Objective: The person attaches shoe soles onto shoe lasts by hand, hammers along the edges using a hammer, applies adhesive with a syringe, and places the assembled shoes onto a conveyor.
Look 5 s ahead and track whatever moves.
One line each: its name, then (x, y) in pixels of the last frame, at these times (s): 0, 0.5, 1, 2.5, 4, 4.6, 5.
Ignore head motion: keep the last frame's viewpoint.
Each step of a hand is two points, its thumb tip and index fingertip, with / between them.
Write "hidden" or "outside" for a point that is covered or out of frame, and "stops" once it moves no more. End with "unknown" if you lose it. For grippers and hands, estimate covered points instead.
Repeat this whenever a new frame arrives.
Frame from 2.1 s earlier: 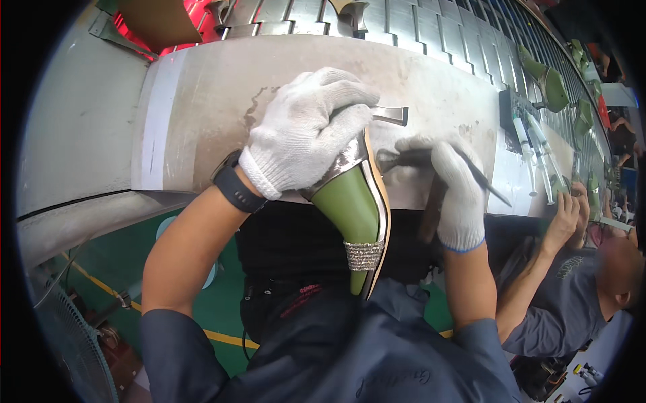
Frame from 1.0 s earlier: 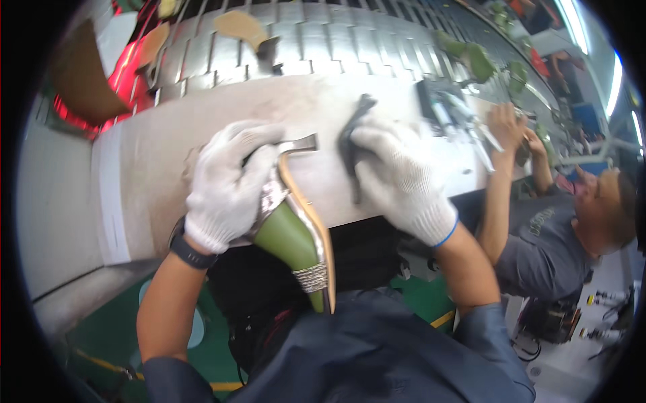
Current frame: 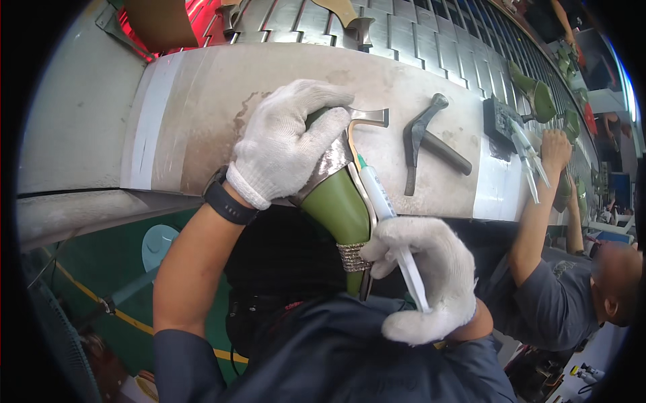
glue syringe: (390, 224) (387, 209) (388, 209) (392, 231) (514, 143) stops
left hand: (335, 112)/(343, 95) (340, 116)/(344, 96) (341, 115)/(345, 95) (341, 116)/(344, 95) (344, 110)/(352, 95) (346, 113)/(353, 95) (311, 116)/(297, 85)
right hand: (375, 331)/(382, 227) (380, 319)/(382, 208) (386, 315)/(385, 215) (386, 338)/(387, 240) (380, 237)/(404, 174) (363, 228)/(374, 161) (351, 261)/(394, 189)

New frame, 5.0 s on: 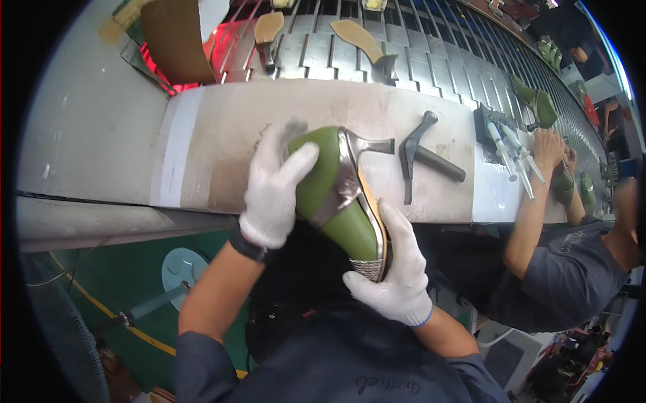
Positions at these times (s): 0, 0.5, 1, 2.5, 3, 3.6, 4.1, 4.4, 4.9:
green last with silver heeled sandal: (340, 201) (203, 132) (153, 103) (145, 127) stops
green last with silver sandal upper: (374, 4) (374, 4) (374, 4) outside (259, 96) (259, 158) stops
tan sole with silver heel: (365, 45) (365, 45) (365, 45) (362, 79) (364, 74) (356, 72) (362, 73) (358, 77) (396, 87)
left hand: (309, 144)/(297, 117) (226, 130)/(214, 105) (161, 121)/(122, 110) (380, 4)/outside (243, 157)/(221, 87) (287, 338)/(279, 324) (277, 331)/(268, 331) (285, 305)/(278, 300) (283, 304)/(291, 282)
right hand: (353, 270)/(386, 202) (381, 174)/(399, 141) (405, 96)/(409, 75) (380, 119)/(374, 98) (379, 82)/(377, 88) (368, 91)/(374, 90) (369, 98)/(377, 88) (368, 101)/(376, 85) (383, 103)/(396, 76)

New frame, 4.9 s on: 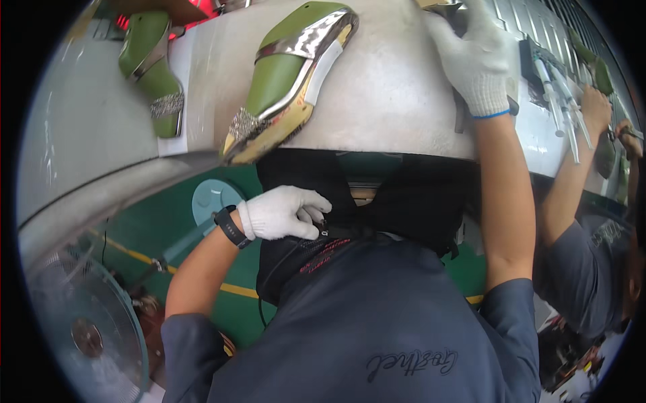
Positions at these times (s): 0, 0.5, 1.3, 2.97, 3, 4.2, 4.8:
green last with silver sandal upper: (288, 79) (288, 79) (307, 72) (378, 23) (373, 22) (390, 54) (406, 59)
tan sole with silver heel: (442, 8) (394, 75) (390, 102) (420, 132) (420, 132) (463, 137) (485, 71)
left hand: (314, 231)/(324, 206) (322, 225)/(325, 210) (291, 120)/(248, 89) outside unknown
right hand: (429, 23)/outside (404, 71)/(401, 63) (386, 62)/(386, 68) (410, 155)/(369, 161) (410, 150)/(369, 160) (450, 148)/(397, 117) (489, 40)/(441, 41)

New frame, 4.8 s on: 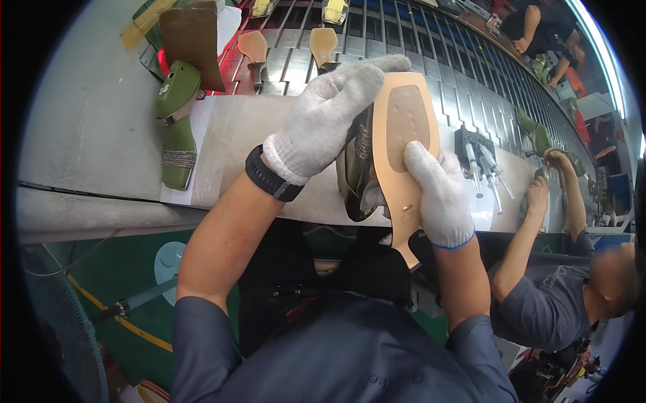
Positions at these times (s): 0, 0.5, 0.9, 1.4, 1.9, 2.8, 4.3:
green last with silver sandal upper: (361, 156) (361, 163) (349, 163) (325, 178) (314, 183) (305, 175) (301, 185)
tan sole with silver heel: (404, 161) (403, 165) (357, 216) (309, 219) (283, 211) (329, 166) (315, 191)
left hand: (375, 65)/(401, 63) (377, 127)/(397, 78) (323, 168)/(338, 143) (294, 149)/(286, 152) (276, 154)/(274, 130) (268, 100)/(286, 95) (317, 111)/(326, 119)
right hand: (408, 143)/(382, 144) (402, 165)/(379, 163) (376, 217)/(364, 233) (321, 234)/(338, 242) (306, 225)/(322, 237) (363, 215)/(365, 189) (319, 148)/(311, 135)

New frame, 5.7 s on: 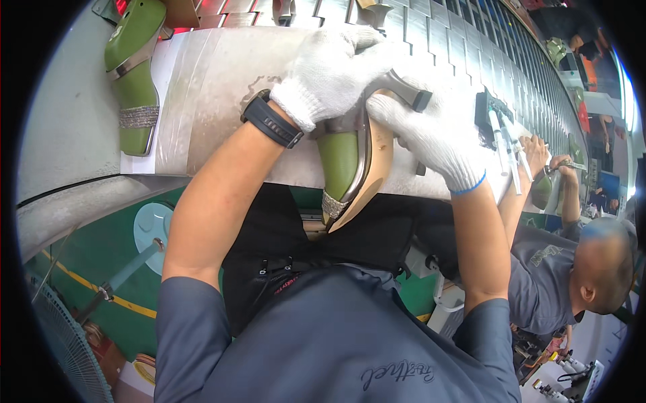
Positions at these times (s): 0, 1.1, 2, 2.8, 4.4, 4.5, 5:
cobbler's hammer: (444, 129) (444, 129) (444, 129) (444, 129) (444, 129) (438, 126) (429, 171)
green last with silver sandal upper: (345, 146) (351, 148) (338, 112) (340, 124) (358, 117) (364, 116) (367, 113)
tan sole with silver heel: (378, 151) (382, 152) (354, 132) (345, 154) (364, 146) (372, 142) (387, 122)
left hand: (391, 52)/(390, 58) (393, 49)/(387, 44) (313, 160)/(302, 102) (331, 176)/(324, 123) (355, 186)/(336, 111) (352, 157)/(343, 88) (356, 139)/(370, 71)
right hand: (367, 100)/(383, 79) (372, 118)/(378, 88) (375, 378)/(371, 369) (356, 155)/(356, 102) (419, 131)/(437, 99) (447, 135)/(457, 114) (415, 150)/(420, 126)

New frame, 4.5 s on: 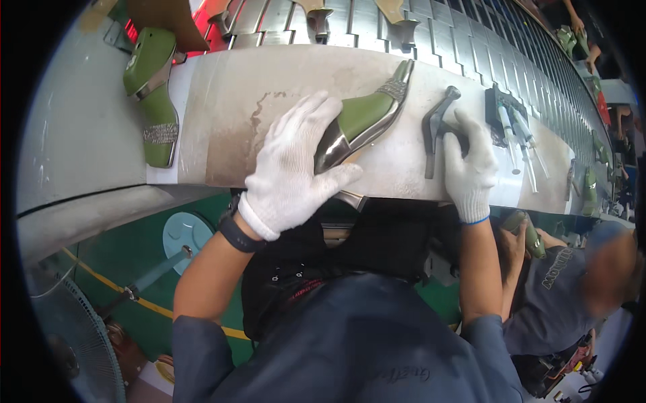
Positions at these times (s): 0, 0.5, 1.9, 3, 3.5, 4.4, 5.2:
cobbler's hammer: (439, 126) (451, 169) (479, 70) (401, 185) (388, 178) (452, 137) (453, 99)
green last with silver sandal upper: (355, 123) (360, 120) (367, 121) (370, 122) (362, 123) (367, 120) (371, 122)
tan sole with silver heel: (365, 147) (382, 126) (381, 124) (383, 128) (375, 138) (381, 132) (389, 123)
left hand: (347, 163)/(332, 99) (352, 146)/(357, 79) (363, 141)/(380, 70) (365, 157)/(376, 79) (346, 170)/(353, 91) (369, 150)/(367, 77) (380, 127)/(381, 71)
right hand: (449, 135)/(457, 111) (415, 152)/(417, 127) (417, 95)/(412, 78) (356, 182)/(374, 157) (361, 187)/(370, 161) (413, 146)/(408, 128) (436, 110)/(410, 101)

